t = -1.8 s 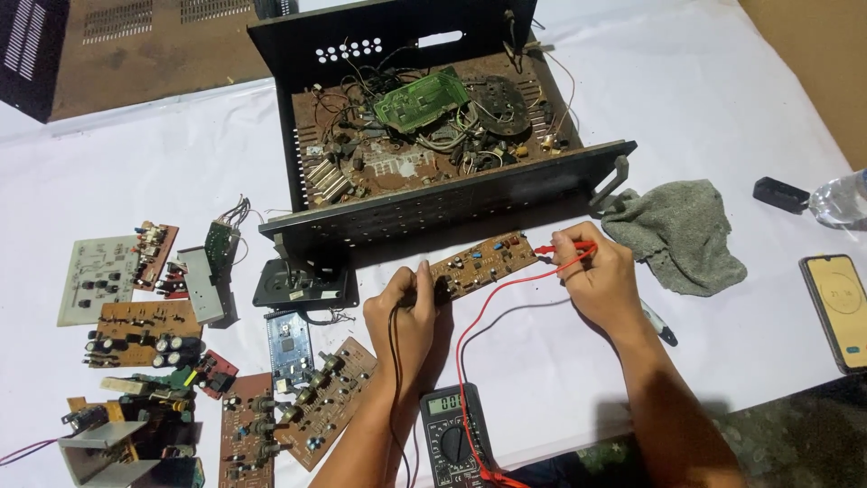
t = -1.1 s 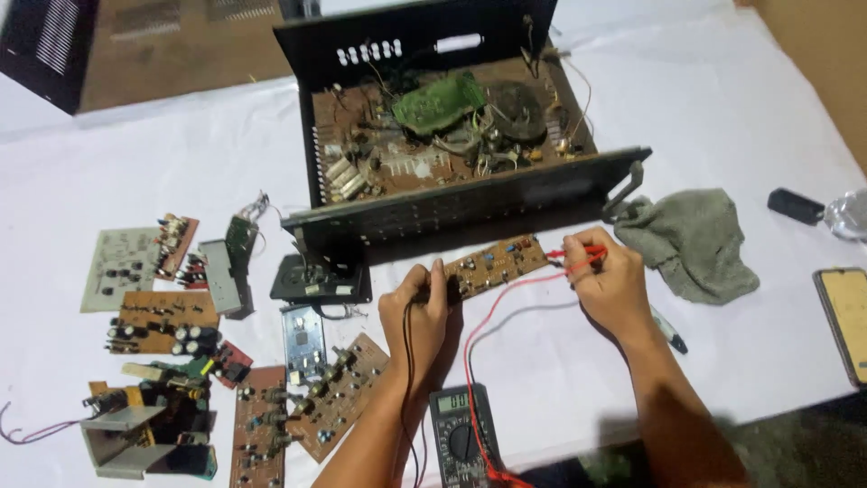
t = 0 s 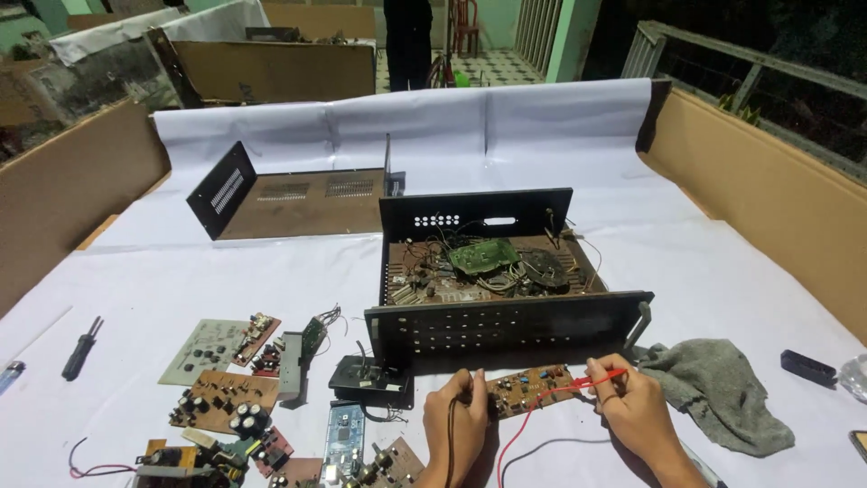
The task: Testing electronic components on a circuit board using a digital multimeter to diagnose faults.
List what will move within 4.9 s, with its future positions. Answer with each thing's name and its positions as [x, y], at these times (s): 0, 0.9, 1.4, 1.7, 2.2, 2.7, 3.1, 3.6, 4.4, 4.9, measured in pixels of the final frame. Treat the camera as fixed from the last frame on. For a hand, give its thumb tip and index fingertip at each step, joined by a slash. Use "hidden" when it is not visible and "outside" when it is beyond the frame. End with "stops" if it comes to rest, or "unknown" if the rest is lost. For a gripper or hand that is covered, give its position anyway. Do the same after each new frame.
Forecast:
red multimeter probe: [596, 380] [585, 382] [587, 382] [592, 376] [587, 373] [582, 376] [583, 375] [587, 376] [580, 385] [578, 378]
black multimeter probe: [463, 397] [460, 395] [460, 396] [461, 395] [460, 394] [454, 391] [455, 391] [454, 392] [447, 389] [463, 390]
left hand: [478, 373]/[467, 407] [477, 374]/[471, 410] [476, 374]/[473, 411] [474, 372]/[475, 410] [471, 372]/[471, 410] [465, 368]/[468, 404] [465, 368]/[468, 406] [465, 368]/[468, 406] [455, 363]/[462, 400] [479, 367]/[474, 394]
right hand: [593, 365]/[591, 388] [586, 364]/[582, 390] [588, 366]/[583, 385] [590, 361]/[582, 379] [586, 361]/[576, 371] [581, 361]/[573, 375] [583, 359]/[575, 375] [586, 360]/[576, 374] [580, 369]/[572, 386] [577, 363]/[568, 378]

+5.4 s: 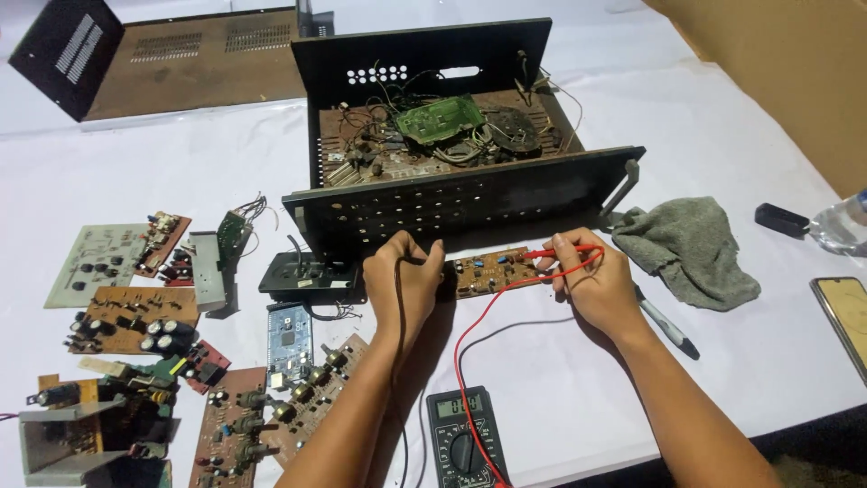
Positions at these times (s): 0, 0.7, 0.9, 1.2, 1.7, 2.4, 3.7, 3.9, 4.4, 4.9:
red multimeter probe: [551, 252] [534, 244] [505, 255] [510, 251] [515, 252] [519, 250] [532, 248] [527, 251] [485, 245] [328, 344]
black multimeter probe: [416, 260] [418, 262] [416, 261] [416, 263] [414, 265] [403, 268] [417, 273] [415, 274] [469, 373] outside
long narrow brown circuit board: [488, 272] [469, 274] stops
left hand: [436, 249]/[427, 271] [435, 243]/[425, 270] [436, 244]/[425, 273] [437, 245]/[424, 272] [435, 248]/[421, 273] [417, 244]/[402, 280] [427, 253]/[415, 281] [427, 253]/[414, 284] [477, 316]/[470, 347] [326, 455]/outside
right hand: [553, 235]/[541, 252] [529, 225]/[518, 242] [497, 240]/[497, 257] [509, 234]/[504, 255] [511, 236]/[506, 253] [521, 235]/[516, 249] [532, 227]/[528, 246] [530, 231]/[527, 249] [501, 238]/[490, 259] [355, 432]/[320, 367]

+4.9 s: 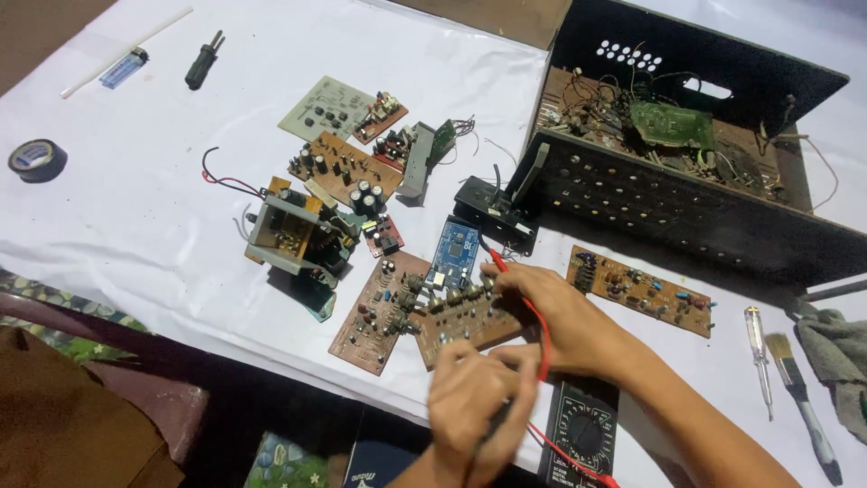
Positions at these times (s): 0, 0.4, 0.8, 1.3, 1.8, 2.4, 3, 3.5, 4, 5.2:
red multimeter probe: [509, 274] [569, 257] [717, 294] [703, 297] [701, 310] [784, 310] [715, 336] [710, 334] [711, 335] [718, 334]
black multimeter probe: [500, 412] [437, 378] [489, 353] [536, 348] [564, 323] [598, 274] [579, 274] [577, 277] stops
brown circuit board with four potentiometers: [471, 323] [520, 321] [639, 327] [631, 315] [634, 324] stops
left hand: [531, 361]/[512, 407] [462, 327]/[456, 367] [497, 318]/[491, 355] [554, 320]/[538, 359] [591, 289]/[568, 327] [628, 266]/[606, 283] [604, 266]/[585, 288] stops
right hand: [496, 359]/[494, 289] [542, 347]/[551, 272] [646, 370]/[702, 320] [638, 357]/[676, 303] [655, 361]/[692, 338] [858, 319]/[775, 293] [710, 331]/[708, 326] [722, 325]/[700, 331] [717, 324]/[694, 330] [730, 323]/[706, 329]

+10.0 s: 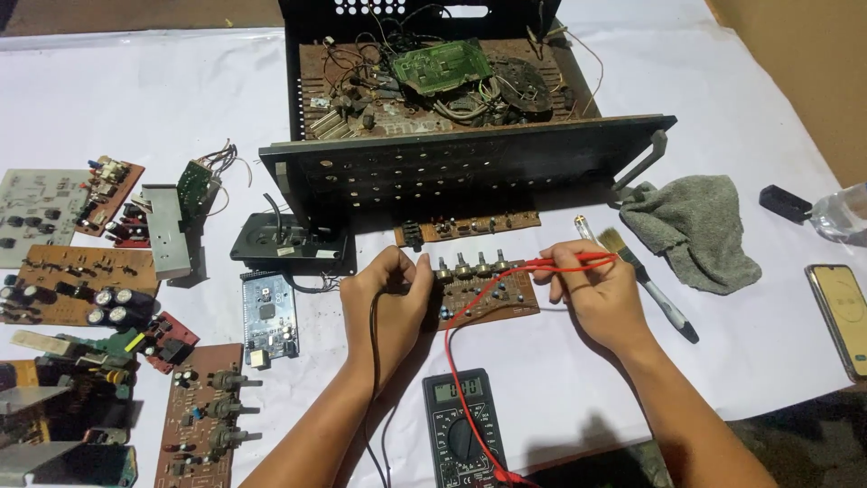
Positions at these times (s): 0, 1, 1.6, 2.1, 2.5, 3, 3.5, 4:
red multimeter probe: [555, 262] [554, 262] [557, 257] [557, 259] [555, 260] [554, 261] [562, 262] [424, 289]
right hand: [557, 247]/[539, 256] [558, 250]/[540, 258] [561, 247]/[543, 255] [561, 250]/[543, 256] [559, 249]/[541, 256] [559, 249]/[541, 256] [562, 248]/[542, 261] [494, 267]/[469, 250]

